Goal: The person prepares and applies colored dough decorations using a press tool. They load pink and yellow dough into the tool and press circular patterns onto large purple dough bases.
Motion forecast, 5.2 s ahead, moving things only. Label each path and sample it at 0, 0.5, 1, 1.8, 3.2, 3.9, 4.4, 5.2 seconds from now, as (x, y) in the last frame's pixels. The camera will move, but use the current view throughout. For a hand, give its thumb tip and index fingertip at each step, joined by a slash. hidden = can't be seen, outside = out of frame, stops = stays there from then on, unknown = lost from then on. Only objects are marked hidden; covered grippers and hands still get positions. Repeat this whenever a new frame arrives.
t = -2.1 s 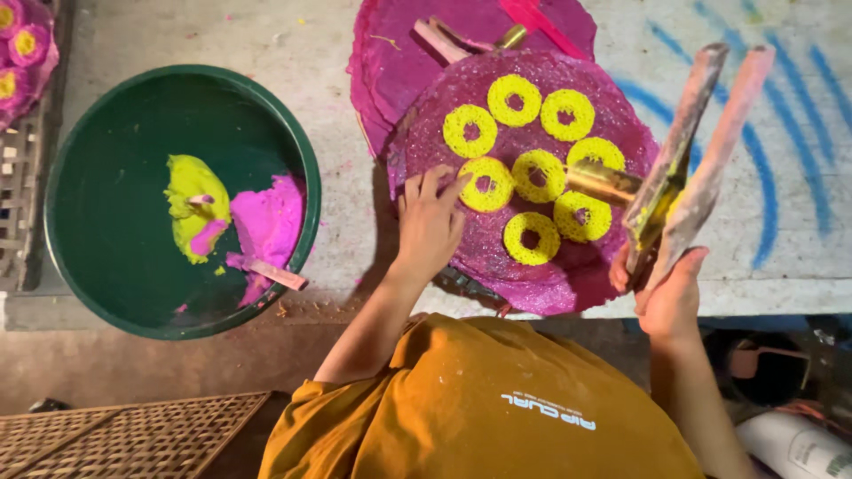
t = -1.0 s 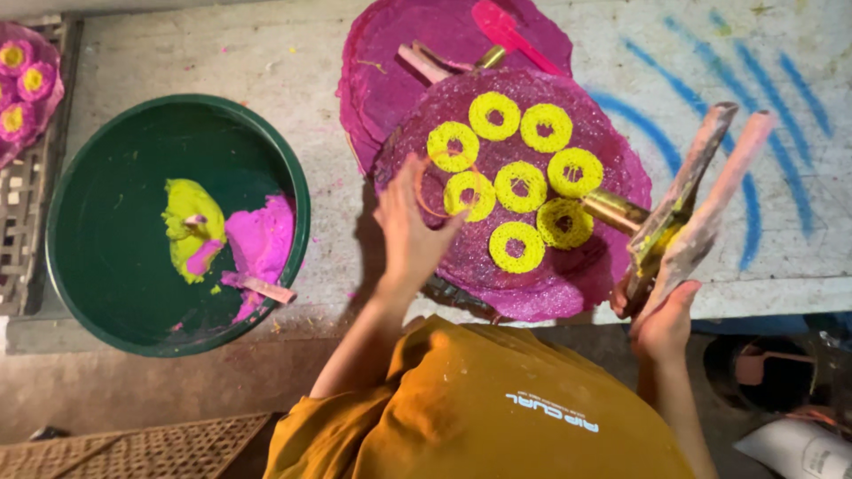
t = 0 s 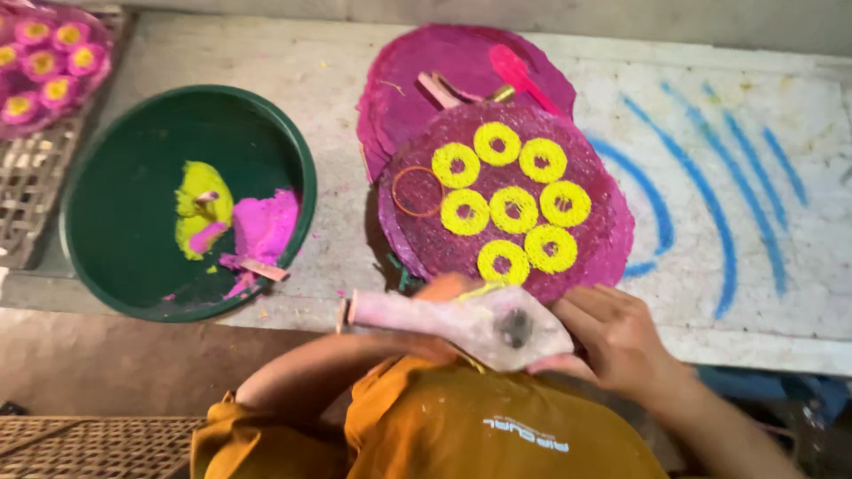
wooden dough press with brass barrel: (486, 327) (327, 473) (162, 314) (179, 222) outside outside outside (80, 238)
wooden spatula with yellow dough: (206, 198) (206, 198) (206, 198) hidden (159, 207) (178, 239) (140, 225) (110, 253)
left hand: (503, 359)/(522, 303) (304, 470)/(329, 413) (129, 347)/(172, 316) (194, 267)/(185, 240) (25, 232)/outside (15, 232)/outside (6, 230)/outside (105, 267)/(91, 221)
right hand: (538, 368)/(551, 317) outside/(397, 434) (245, 250)/(222, 245) (127, 244)/(100, 240) (137, 213)/(145, 206) (141, 254)/(148, 243) (111, 246)/(112, 234) (64, 265)/(64, 251)

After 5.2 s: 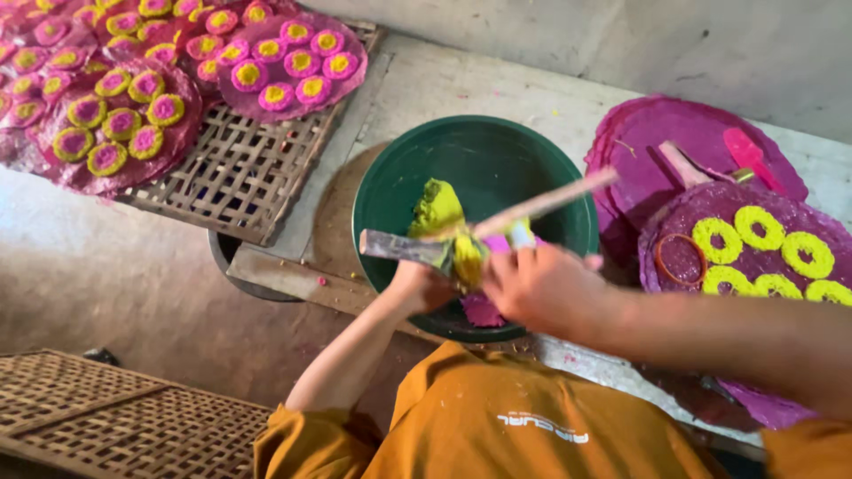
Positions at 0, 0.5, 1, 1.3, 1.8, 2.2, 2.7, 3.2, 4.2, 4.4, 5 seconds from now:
wooden dough press with brass barrel: (459, 243) (447, 232) (408, 193) (406, 184) (378, 184) (354, 181) (649, 270) (814, 368) (834, 268) (801, 241) (772, 229)
wooden spatula with yellow dough: (482, 263) (508, 244) (490, 215) (460, 232) (449, 240) (453, 220) (491, 207) stops
left hand: (480, 276)/(474, 230) (455, 251)/(458, 213) (434, 213)/(415, 175) (425, 197)/(409, 166) (373, 183)/(367, 156) (380, 214)/(358, 179) (590, 309)/(609, 271) (766, 386)/(760, 360) (762, 182)/(799, 163) (712, 161)/(731, 157) (680, 162)/(695, 162)
right hand: (515, 276)/(509, 262) (599, 265)/(545, 229) (573, 247)/(530, 209) (495, 263)/(475, 224) (481, 265)/(465, 235) (472, 212)/(475, 209) (820, 224)/(721, 151) outside outside/(814, 320) outside/(806, 294) (824, 245)/(799, 286)

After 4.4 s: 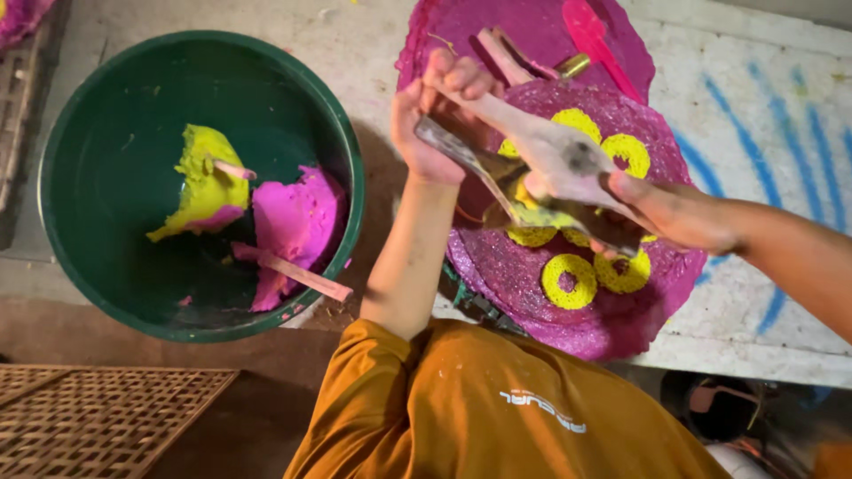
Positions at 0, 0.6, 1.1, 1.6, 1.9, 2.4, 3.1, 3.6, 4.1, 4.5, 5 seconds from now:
wooden dough press with brass barrel: (546, 180) (528, 163) (506, 173) (646, 165) (670, 214) (700, 237) (720, 246) (730, 255) (725, 258) stops
thin orange ring mold: (477, 202) (477, 202) (477, 202) (479, 196) (486, 197) (493, 194) (504, 186) stops
yellow dough ring: hidden (487, 203) (487, 203) (487, 203) (487, 203) (487, 203) (524, 196) (524, 204) (520, 198) stops
left hand: (413, 88)/(435, 78) (409, 84)/(425, 82) (386, 86)/(410, 86) (491, 222)/(471, 136) (500, 237)/(490, 148) (513, 233)/(516, 167) (536, 209)/(537, 194) (522, 199)/(523, 193) (515, 229)/(518, 165) (516, 224)/(509, 156) (515, 226)/(512, 160)
right hand: (616, 178)/(585, 230) (577, 179)/(579, 221) (557, 187)/(558, 233) (744, 216)/(638, 218) (753, 277)/(638, 246) (773, 312)/(661, 267) (782, 323)/(672, 280) (784, 331)/(682, 276) (777, 337)/(680, 280) (772, 335)/(679, 280) (769, 339)/(674, 283)

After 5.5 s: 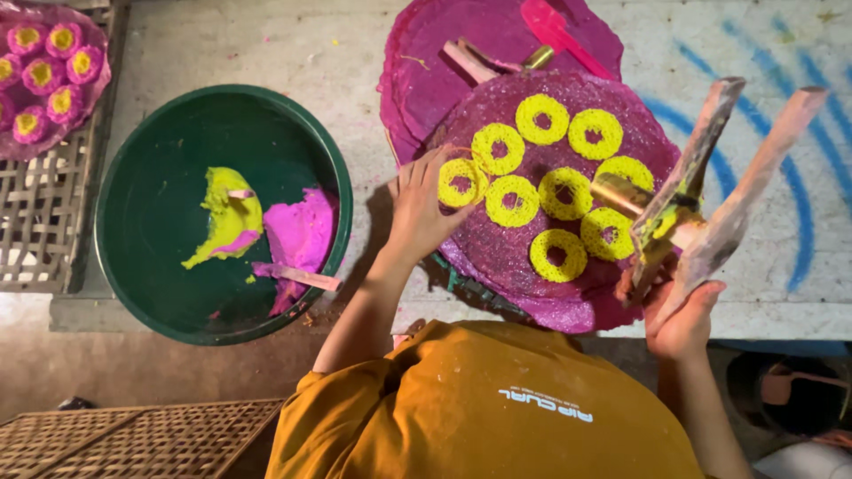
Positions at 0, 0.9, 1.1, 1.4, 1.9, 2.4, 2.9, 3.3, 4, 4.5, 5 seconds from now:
wooden dough press with brass barrel: (676, 226) (670, 233) (672, 231) (668, 235) (631, 219) (627, 219) (510, 188) (469, 188) (459, 185) (579, 167) (649, 191)
thin orange ring mold: (459, 177) (484, 248) (484, 248) (484, 248) (484, 248) (484, 248) (484, 248) (484, 248) (484, 248) (456, 215) (458, 208)
glossy purple round base with yellow rings: (559, 200) (559, 200) (559, 200) (559, 200) (559, 200) (538, 189) (539, 181) stops
yellow dough ring: (461, 182) (466, 179) (470, 181) (330, 200) (153, 224) hidden hidden hidden hidden hidden hidden
left hand: (475, 209)/(451, 148) (473, 203)/(455, 145) (464, 192)/(463, 162) (309, 204)/(309, 172) (318, 262)/(309, 226) (427, 199)/(406, 166) (374, 105)/(414, 109) (343, 126)/(374, 136) (349, 124)/(369, 135) (470, 242)/(437, 170) (469, 232)/(438, 171)
right hand: (730, 295)/(643, 255) (722, 301)/(642, 264) (720, 302)/(643, 259) (715, 306)/(640, 260) (677, 280)/(608, 246) (685, 279)/(607, 253) (562, 187)/(564, 246) (511, 191)/(532, 230) (497, 189)/(517, 217) (646, 196)/(603, 226) (721, 235)/(634, 246)

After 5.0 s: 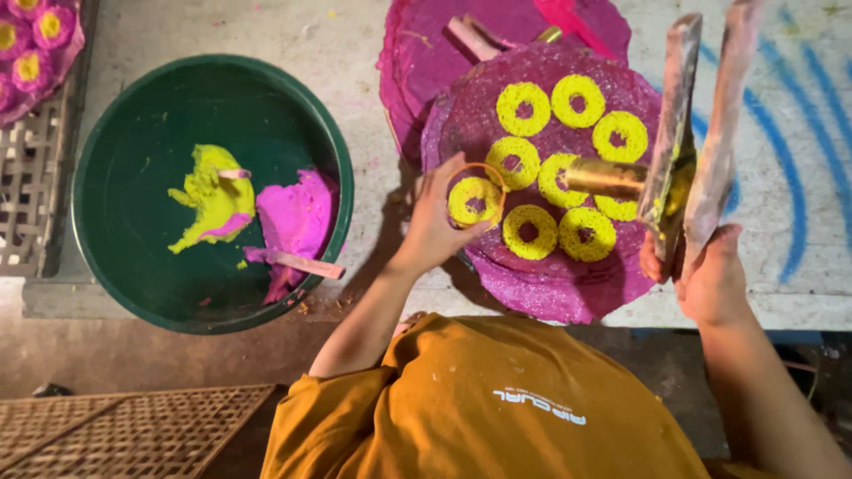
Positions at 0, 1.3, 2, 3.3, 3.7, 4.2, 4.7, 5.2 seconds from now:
wooden dough press with brass barrel: (676, 184) (485, 356) (187, 452) (66, 253) (18, 247) (40, 267) (17, 246) outside
thin orange ring mold: (475, 194) (455, 129) stops
wooden spatula with yellow dough: (233, 174) (233, 174) (233, 174) (203, 211) (184, 253) (126, 237) (118, 230) (123, 182)
left hand: (487, 219)/(459, 154) (547, 376)/(570, 339) (140, 442)/(168, 418) (91, 263)/(51, 248) (51, 256)/(8, 241) (72, 276)/(0, 236) (48, 244)/(3, 214) outside
right hand: (751, 231)/(653, 239) (560, 403)/(583, 332) outside/(286, 447) (194, 229)/(192, 213) (169, 261)/(172, 252) (70, 273)/(90, 257) (108, 294)/(96, 264) (148, 255)/(103, 219)

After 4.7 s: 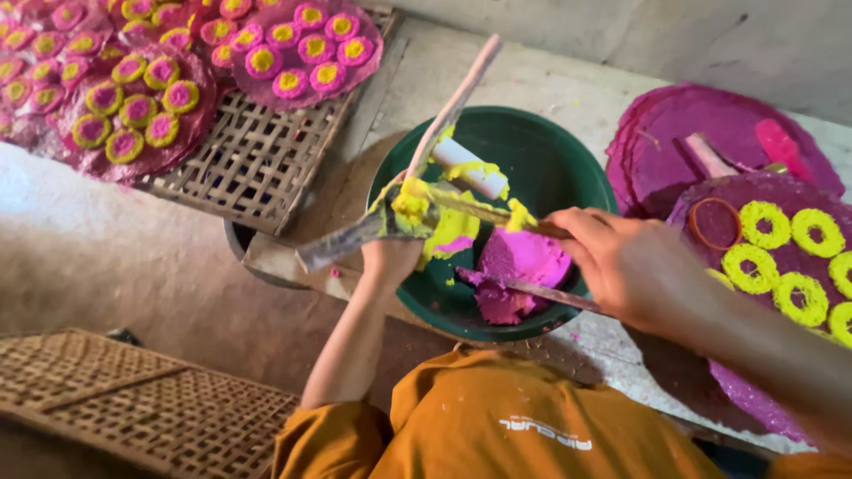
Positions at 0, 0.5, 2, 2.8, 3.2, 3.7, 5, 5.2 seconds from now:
wooden dough press with brass barrel: (410, 202) (417, 188) (739, 327) (835, 339) outside outside (778, 229) (767, 245)
wooden spatula with yellow dough: (495, 214) (483, 179) (446, 271) stops
glossy purple round base with yellow rings: (775, 286) (775, 286) (775, 286) (775, 286) (731, 285) (827, 293) stops
left hand: (434, 209)/(416, 175) (429, 186)/(412, 156) (671, 374)/(676, 335) (824, 375)/(829, 337) (649, 228)/(630, 219) (749, 228)/(757, 196) (690, 148)/(707, 162) (681, 164)/(697, 176)
right hand: (558, 260)/(543, 234) (544, 240)/(527, 201) outside/(831, 244) outside outside outside/(834, 339) (829, 254)/(796, 284) (814, 265)/(792, 305)

